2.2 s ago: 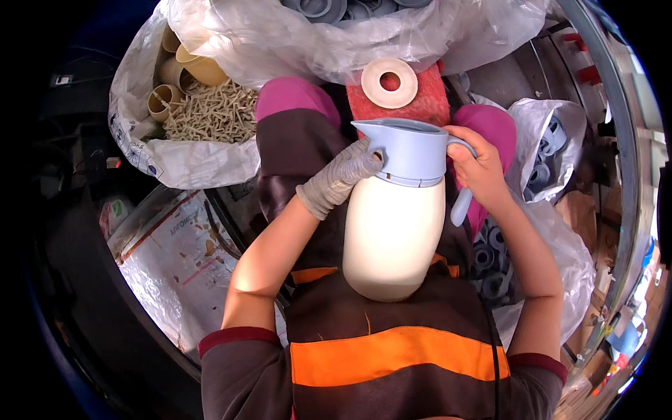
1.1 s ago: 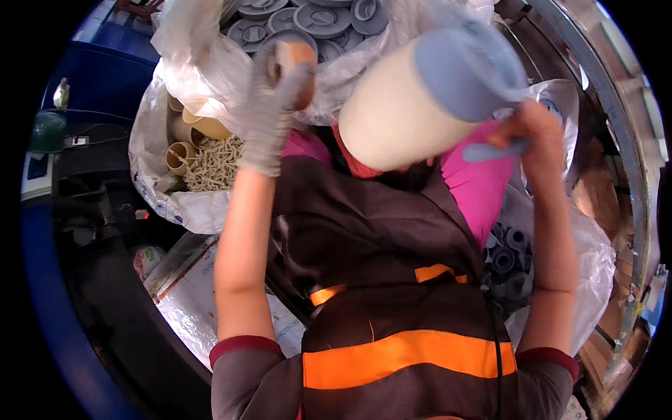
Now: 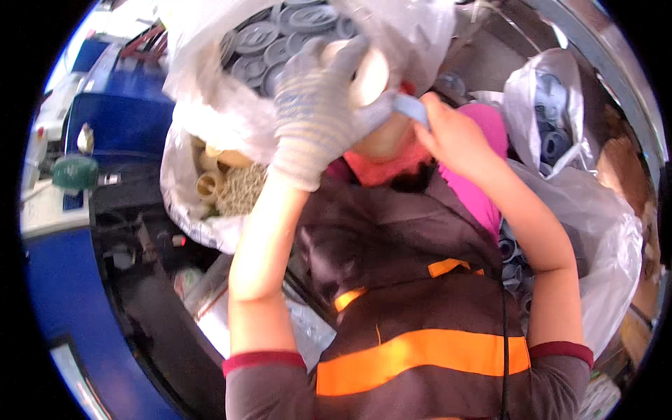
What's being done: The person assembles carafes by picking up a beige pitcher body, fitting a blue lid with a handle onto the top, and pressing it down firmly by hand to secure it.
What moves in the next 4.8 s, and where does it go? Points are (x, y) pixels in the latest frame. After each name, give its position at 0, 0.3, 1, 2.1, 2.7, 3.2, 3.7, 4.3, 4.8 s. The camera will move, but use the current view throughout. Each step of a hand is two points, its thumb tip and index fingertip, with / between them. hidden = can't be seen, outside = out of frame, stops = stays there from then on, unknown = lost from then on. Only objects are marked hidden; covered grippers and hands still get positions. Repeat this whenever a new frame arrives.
beige pitcher body: (384, 136) (367, 129) (260, 171) (271, 173) (228, 169) (256, 167) (360, 160) hidden hidden
blue lid with handle: (378, 109) (362, 89) (374, 66) (254, 223) (256, 212) (250, 204) (297, 156) hidden hidden
beige ring-shaped roll: (359, 73) (322, 30) (322, 80) (346, 121) stops
round grey-blue base cap: hidden hidden hidden (320, 89) (294, 128) (365, 131) (454, 196) hidden hidden
left hand: (385, 79)/(366, 29) (350, 45)/(322, 5) (329, 80)/(314, 68) (221, 213)/(241, 199) (226, 205)/(246, 189) (218, 204)/(229, 182) (279, 160)/(283, 139) (337, 166)/(336, 149) (235, 243)/(231, 242)
right hand: (419, 118)/(427, 101) (420, 115)/(430, 100) (439, 81)/(440, 79) (304, 96)/(308, 82) (312, 133)/(286, 103) (350, 130)/(339, 113) (383, 150)/(384, 157) unknown

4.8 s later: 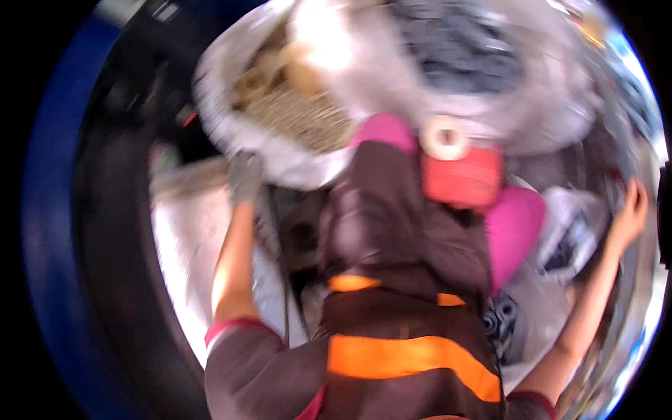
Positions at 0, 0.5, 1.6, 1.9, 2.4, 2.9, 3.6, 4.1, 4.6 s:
beige pitcher body: hidden (183, 213) (212, 196) (272, 158) (464, 289) (456, 250) (454, 258) (469, 258) (466, 267)
beige plastic sprue: hidden hidden (223, 178) (281, 148) (467, 229) hidden hidden hidden hidden
blue lid with handle: hidden hidden hidden hidden hidden hidden hidden (510, 299) (522, 202)
left hand: (258, 159)/(252, 154) (241, 226)/(229, 220) (188, 217)/(198, 220) (232, 179)/(248, 180) (458, 259)/(470, 229) (290, 84)/(295, 78) (454, 191)/(459, 202) (473, 193)/(475, 207) (499, 220)/(511, 210)
right hand: (630, 184)/(632, 180) (546, 166)/(546, 161) (508, 190)/(508, 186) (389, 205)/(387, 182) (462, 271)/(473, 242) (468, 263)/(478, 250) (491, 299)/(495, 298) (509, 298)/(512, 303) (529, 237)/(543, 215)

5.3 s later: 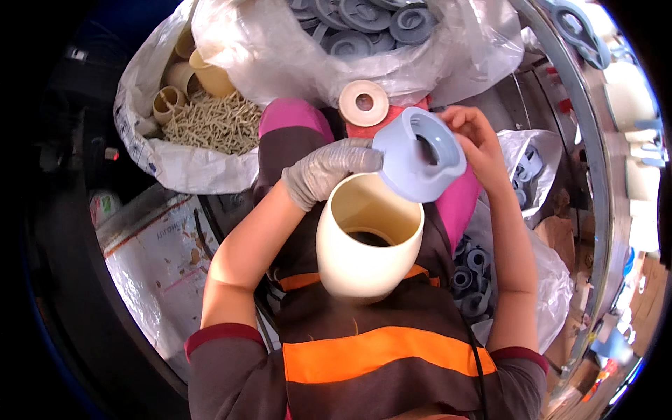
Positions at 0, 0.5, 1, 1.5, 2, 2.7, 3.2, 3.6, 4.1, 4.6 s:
beige pitcher body: (369, 241) (353, 228) (357, 220) (346, 214) (353, 211) (358, 215) (359, 230) (363, 233) (365, 246) (378, 246)
blue lid with handle: (420, 154) (411, 124) hidden (632, 118) (623, 119) (570, 92) (379, 142) (374, 147) (373, 169) (396, 178)
left hand: (371, 163)/(398, 161) (362, 160)/(383, 158) (372, 160)/(380, 157) (356, 155)/(362, 154) (366, 153)/(370, 155) (376, 159)/(379, 160) (334, 117)/(373, 127) (321, 122)/(378, 138) (367, 175)/(377, 160) (350, 90)/(371, 99)
right hand: (444, 139)/(445, 115) (444, 159)/(446, 124) unknown

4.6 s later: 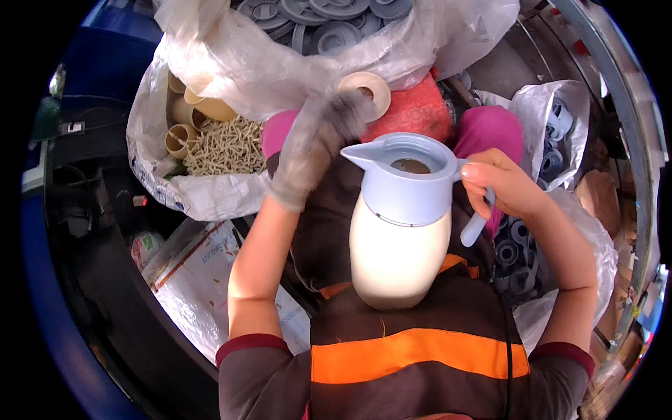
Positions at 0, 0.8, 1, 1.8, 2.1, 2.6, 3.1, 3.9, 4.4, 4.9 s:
beige ring-shaped roll: (365, 96) (434, 69) (432, 83) (432, 70) (413, 38) outside (355, 92) stops
beige pitcher body: (399, 255) (403, 149) (403, 150) (396, 148) (391, 103) (403, 110) (424, 177) (301, 131) (292, 125) (329, 122)
blue lid with handle: (407, 178) (432, 117) (442, 123) (411, 128) (409, 46) (441, 52) (402, 94) (218, 166) (225, 172) (245, 155)
round grey-blue base cap: hidden hidden hidden hidden hidden hidden hidden (347, 2) (344, 27) (406, 69)
left hand: (331, 99)/(365, 94) (456, 88)/(447, 16) (459, 103)/(458, 35) (451, 89)/(450, 21) (554, 28)/outside (420, 4)/outside (357, 57)/(356, 47) (204, 167)/(226, 148) (210, 172)/(233, 150) (225, 152)/(253, 129)
right hand: (466, 168)/(481, 199) (441, 137)/(436, 117) (445, 146)/(457, 126) (444, 141)/(456, 124) (461, 96)/(470, 95) (478, 94)/(483, 97) (476, 108)/(476, 110) (341, 6)/outside (340, 31)/(333, 10) (426, 104)/(411, 34)

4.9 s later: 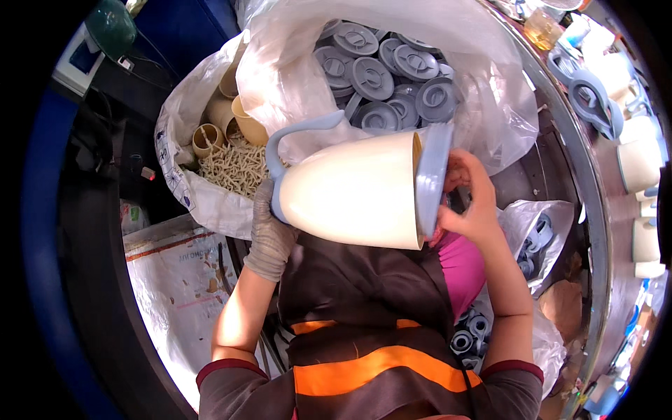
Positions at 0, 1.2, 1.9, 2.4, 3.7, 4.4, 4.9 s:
beige pitcher body: (352, 192) (392, 221) (635, 191) (635, 169) stops
blue lid with handle: (277, 192) (301, 174) hidden (654, 160) stops
round grey-blue base cap: (433, 181) (455, 252) (605, 203) hidden hidden hidden hidden
beige pitcher body: hidden (211, 267) (211, 267) (211, 267) (354, 201) (391, 298) (379, 314)
beige plastic sprue: hidden hidden hidden hidden (293, 169) (388, 263) (373, 255)
left hand: (264, 182)/(292, 173) (294, 183)/(319, 168) (365, 202)/(372, 200) (181, 238)/(170, 239) (305, 232)/(306, 204) (367, 280)/(366, 269) (360, 262)/(349, 273)
right hand: (437, 211)/(447, 155) (487, 201)/(474, 196) (656, 231)/(647, 213) (570, 211)/(575, 204) (415, 220)/(405, 200) (432, 250)/(412, 220) (396, 298)/(405, 255)

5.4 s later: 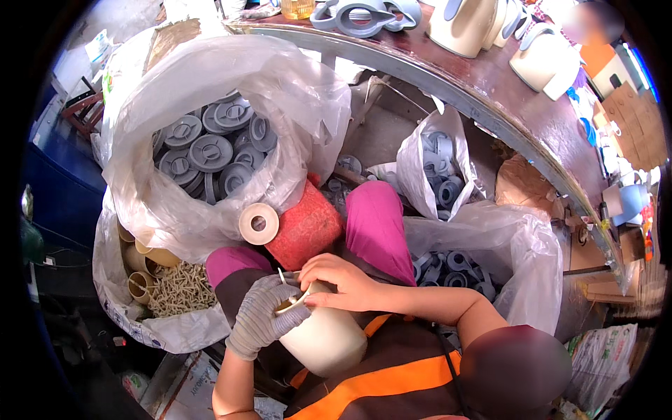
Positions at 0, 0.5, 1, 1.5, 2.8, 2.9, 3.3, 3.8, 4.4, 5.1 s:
beige ring-shaped roll: (258, 224) (258, 224) (258, 224) (258, 224) (258, 224) (258, 224) (258, 224) (258, 224) (258, 224) (221, 214)
beige pitcher body: (321, 334) (319, 317) (315, 326) (318, 320) (316, 323) (316, 324) (317, 324) (320, 334) (326, 333) (277, 226)
blue lid with handle: hidden hidden hidden (432, 205) (305, 227) (302, 232) (305, 252) (310, 268) (306, 272) (306, 172)
left hand: (305, 310)/(299, 299) (196, 271)/(190, 254) (287, 276)/(303, 271) (287, 272)/(301, 264) (268, 252)/(304, 249) (265, 252)/(302, 247) (259, 252)/(297, 241) (290, 277)/(310, 259) (291, 282)/(304, 262) (227, 204)/(211, 192)
right hand: (310, 304)/(309, 288) (314, 296)/(316, 283) (425, 263)/(424, 259) (451, 213)/(443, 229) (340, 212)/(344, 227) (335, 216)/(339, 229) (326, 236)/(336, 238) (337, 252)/(343, 245) (327, 260)/(339, 257) (337, 194)/(336, 189)

